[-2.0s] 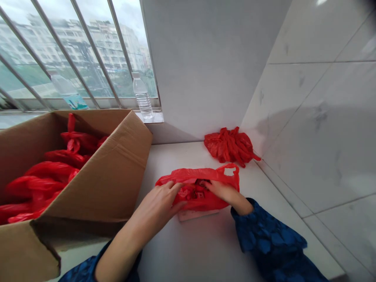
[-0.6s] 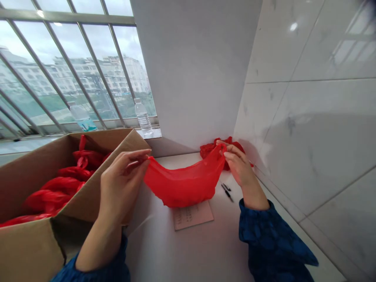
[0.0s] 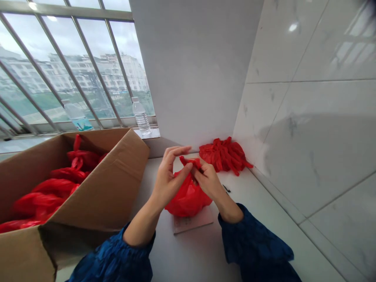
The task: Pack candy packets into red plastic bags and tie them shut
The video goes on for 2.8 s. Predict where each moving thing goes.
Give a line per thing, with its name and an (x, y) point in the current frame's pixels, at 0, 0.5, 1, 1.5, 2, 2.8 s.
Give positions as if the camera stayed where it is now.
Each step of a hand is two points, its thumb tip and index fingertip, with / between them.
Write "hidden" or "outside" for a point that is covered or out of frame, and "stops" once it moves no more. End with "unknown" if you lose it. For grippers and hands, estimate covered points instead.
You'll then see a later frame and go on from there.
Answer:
red plastic bag of candy: (188, 196) (188, 196) (184, 202) (185, 197) (185, 206) (190, 208)
left hand: (192, 166)/(188, 149) (185, 176)/(188, 163) (184, 177)/(187, 173) (170, 169)/(167, 166) (177, 179)/(176, 168) (188, 211)/(190, 192)
right hand: (188, 166)/(184, 166) (190, 170)/(191, 181) (191, 177)/(189, 178) (208, 193)/(214, 198) (203, 188)/(199, 176) (195, 211)/(192, 191)

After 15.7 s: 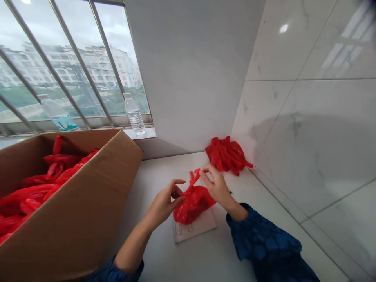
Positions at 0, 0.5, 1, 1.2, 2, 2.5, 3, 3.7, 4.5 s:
red plastic bag of candy: (193, 203) (189, 203) (184, 189) (185, 190) (182, 196) (172, 199) (173, 204) (183, 209) (190, 215)
left hand: (183, 197)/(185, 185) (177, 191)/(180, 191) (167, 189)/(170, 179) (178, 193)/(181, 177) (170, 184)/(171, 187) (159, 186)/(166, 181) (163, 184)/(162, 180) (159, 184)/(160, 174) (169, 218)/(177, 205)
right hand: (202, 171)/(201, 176) (198, 194)/(196, 193) (206, 193)/(203, 187) (192, 191)/(195, 186) (194, 195)/(191, 189) (183, 201)/(179, 195) (182, 205)/(187, 209) (207, 216)/(200, 194) (210, 233)/(199, 202)

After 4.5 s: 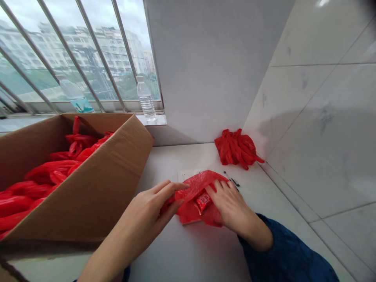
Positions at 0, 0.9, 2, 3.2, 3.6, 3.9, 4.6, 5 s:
left hand: (180, 199)/(188, 188) (173, 194)/(180, 178) (171, 190)/(176, 175) (166, 184)/(170, 170) (166, 185)/(170, 171) (167, 185)/(171, 171) (169, 185)/(172, 169) (170, 187)/(178, 172)
right hand: (215, 217)/(206, 189) (208, 190)/(207, 194) (195, 199)/(192, 196) (206, 192)/(197, 191) (208, 185)/(202, 194) (205, 189)/(198, 186) (221, 202)/(219, 198) (203, 205)/(202, 205)

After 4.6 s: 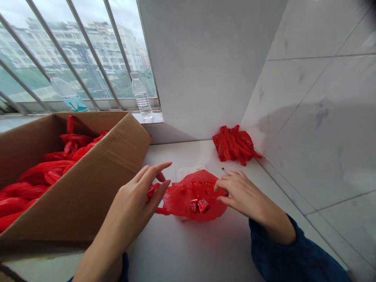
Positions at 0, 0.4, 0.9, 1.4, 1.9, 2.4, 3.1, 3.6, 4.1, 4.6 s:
red plastic bag of candy: (195, 197) (193, 198) (197, 199) (198, 201) (203, 201) (206, 203) (207, 200) (198, 194) stops
left hand: (166, 182)/(169, 167) (166, 184)/(175, 169) (175, 189)/(184, 174) (174, 190)/(184, 175) (175, 199)/(179, 180) (175, 200)/(174, 201) (176, 205)/(174, 209) (183, 169)/(186, 166) (197, 180)/(194, 165) (188, 170)/(194, 165)
right hand: (219, 198)/(217, 194) (201, 202)/(200, 201) (203, 199)/(201, 203) (208, 188)/(201, 187) (232, 194)/(229, 192) (231, 203)/(234, 203) (238, 196)/(243, 201) (203, 167)/(201, 162) (198, 165)/(188, 165) (200, 175)/(196, 174)

